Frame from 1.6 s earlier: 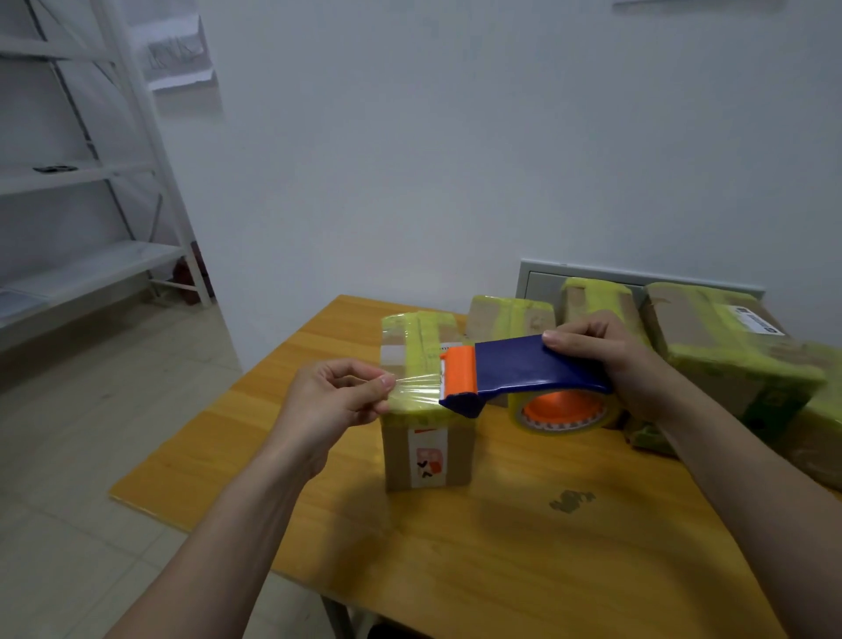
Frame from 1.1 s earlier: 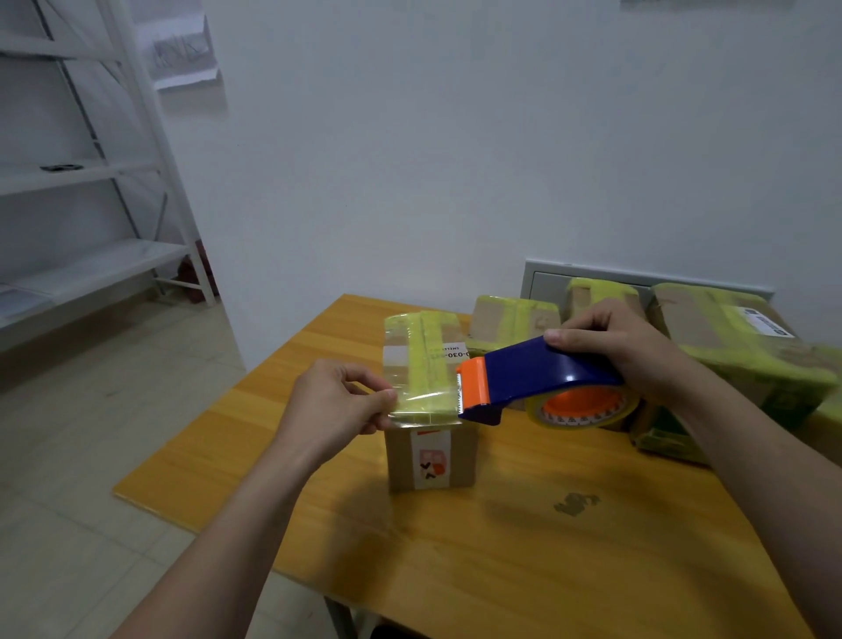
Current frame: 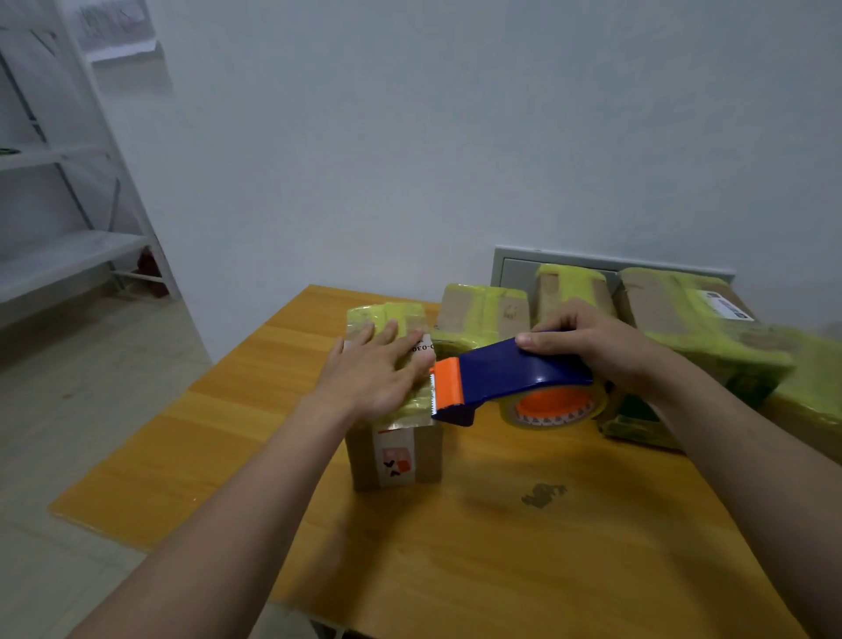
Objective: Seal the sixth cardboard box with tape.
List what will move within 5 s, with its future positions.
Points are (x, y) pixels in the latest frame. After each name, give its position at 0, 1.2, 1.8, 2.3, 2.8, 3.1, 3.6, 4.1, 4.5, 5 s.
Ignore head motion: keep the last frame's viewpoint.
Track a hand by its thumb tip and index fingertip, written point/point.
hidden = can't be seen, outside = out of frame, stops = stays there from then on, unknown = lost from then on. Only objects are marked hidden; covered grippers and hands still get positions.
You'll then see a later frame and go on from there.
small taped cardboard box with shipping label: (392, 402) (392, 407) (368, 447) (463, 452) (474, 449) (474, 450) (470, 440) stops
blue and orange tape dispenser: (521, 378) (535, 371) (451, 327) (487, 308) (502, 320) (501, 320) stops
left hand: (433, 350)/(423, 323) (450, 382)/(424, 328) (363, 460)/(366, 378) (431, 460)/(464, 369) (475, 390)/(471, 349) (488, 372)/(468, 335) (410, 327)/(424, 319) (408, 354)/(414, 356) (414, 378)/(418, 368) (438, 419)/(404, 344)
right hand: (508, 335)/(516, 363) (507, 328)/(544, 362) (471, 262)/(467, 314) (521, 280)/(506, 301) (541, 295)/(522, 307) (542, 295)/(524, 304) (537, 298)/(524, 306) (528, 295)/(514, 302) stops

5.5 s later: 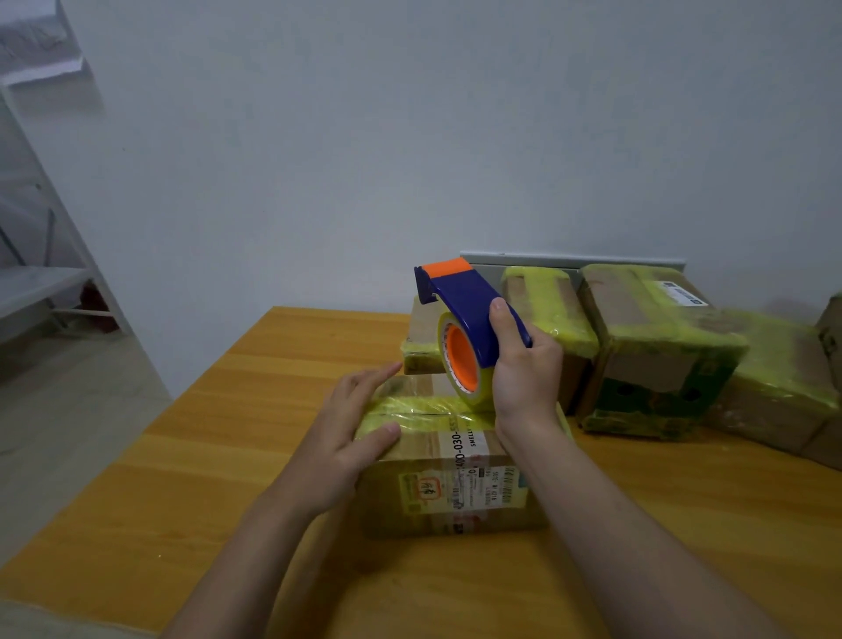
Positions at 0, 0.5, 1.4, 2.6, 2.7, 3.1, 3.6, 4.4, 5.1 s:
small taped cardboard box with shipping label: (457, 456) (447, 440) (396, 427) (388, 427) stops
blue and orange tape dispenser: (467, 327) (515, 313) (492, 375) (474, 384) (479, 388) (519, 379) (502, 376) (504, 375) (529, 383)
left hand: (399, 421)/(403, 366) (397, 424)/(438, 384) (404, 431)/(408, 402) (364, 397)/(345, 378) (351, 400)/(330, 383) (358, 413)/(335, 397) (354, 420)/(332, 408) (401, 362)/(391, 338) (420, 370)/(392, 351)
right hand: (501, 301)/(485, 310) (555, 282)/(525, 300) (510, 332)/(497, 363) (480, 341)/(470, 368) (483, 344)/(483, 374) (511, 334)/(509, 356) (486, 336)/(480, 349) (486, 335)/(481, 351) (511, 340)/(514, 365)

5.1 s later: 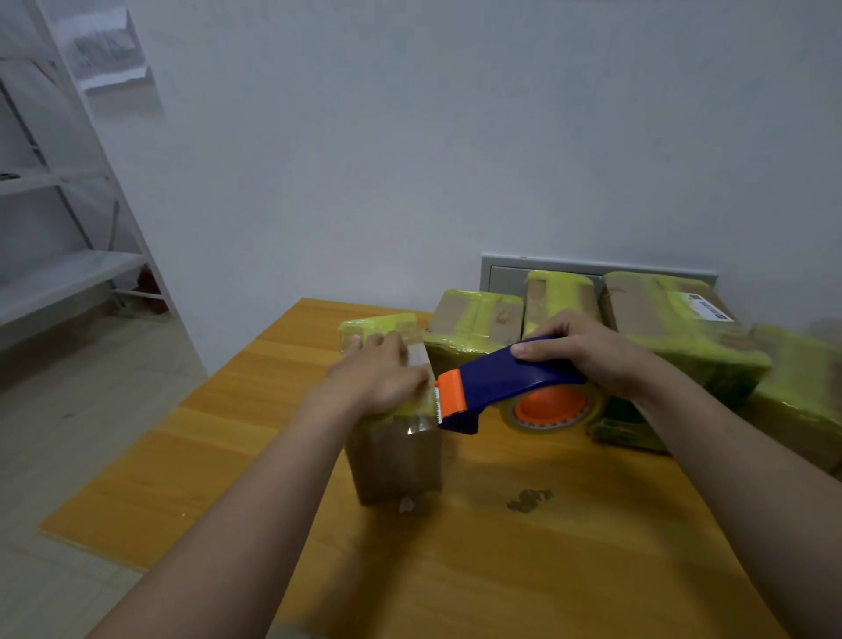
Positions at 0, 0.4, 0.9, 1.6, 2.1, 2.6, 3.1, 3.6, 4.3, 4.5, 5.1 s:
small taped cardboard box with shipping label: (391, 412) (392, 414) (392, 414) (391, 416) (392, 421) (406, 441) (403, 443) (404, 445) (409, 452) (407, 454) (403, 449)
blue and orange tape dispenser: (522, 385) (532, 380) (533, 386) (578, 400) (516, 433) (512, 449) (544, 458) stops
left hand: (427, 366)/(404, 347) (438, 361)/(402, 353) (439, 362)/(404, 351) (443, 371)/(401, 352) (452, 381)/(396, 344) (473, 405)/(436, 377) (426, 441)/(439, 394) (420, 456)/(427, 397) (411, 454)/(416, 428) (375, 457)/(381, 421) (382, 456)/(385, 449)
right hand: (510, 343)/(515, 367) (525, 337)/(529, 365) (516, 344)/(521, 366) (536, 376)/(560, 367) (496, 425)/(516, 428) (500, 417)/(519, 418) (420, 443)/(418, 387) (434, 437)/(416, 391) (426, 455)/(423, 419) (435, 453)/(433, 431) (438, 449)/(432, 432)

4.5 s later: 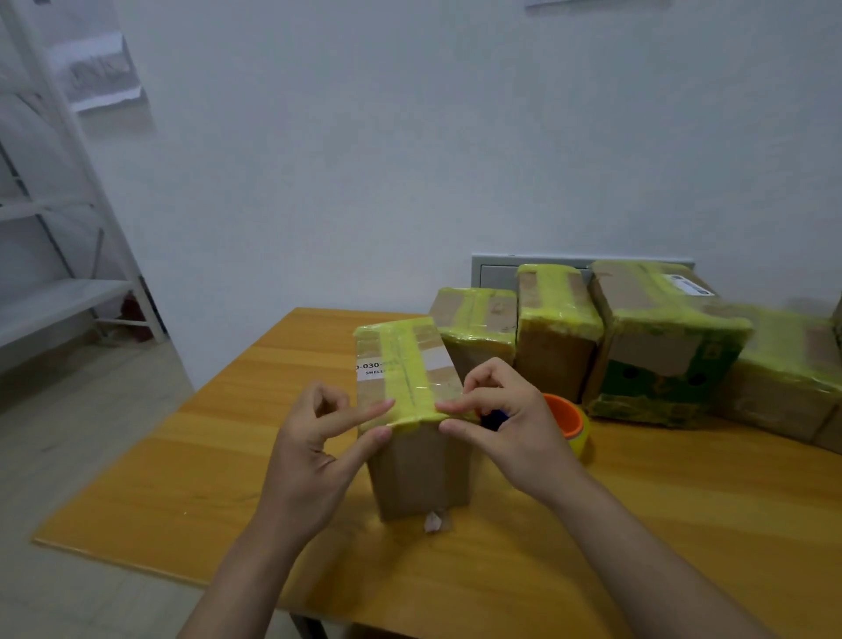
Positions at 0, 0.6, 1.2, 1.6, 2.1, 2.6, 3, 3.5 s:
small taped cardboard box with shipping label: (414, 419) (411, 416) (412, 414) (391, 409) (398, 405) (395, 408) (320, 401) (341, 353)
left hand: (383, 427)/(387, 392) (389, 427)/(391, 423) (392, 433)/(385, 434) (410, 388)/(419, 392) (331, 355)/(335, 332) (384, 368)/(361, 329) (299, 415)/(267, 371) (305, 328)/(305, 365)
right hand: (441, 421)/(438, 400) (443, 418)/(437, 402) (441, 426)/(442, 415) (433, 386)/(453, 373) (451, 360)/(482, 324) (446, 355)/(458, 328) (394, 340)/(405, 339) (366, 405)/(381, 368)

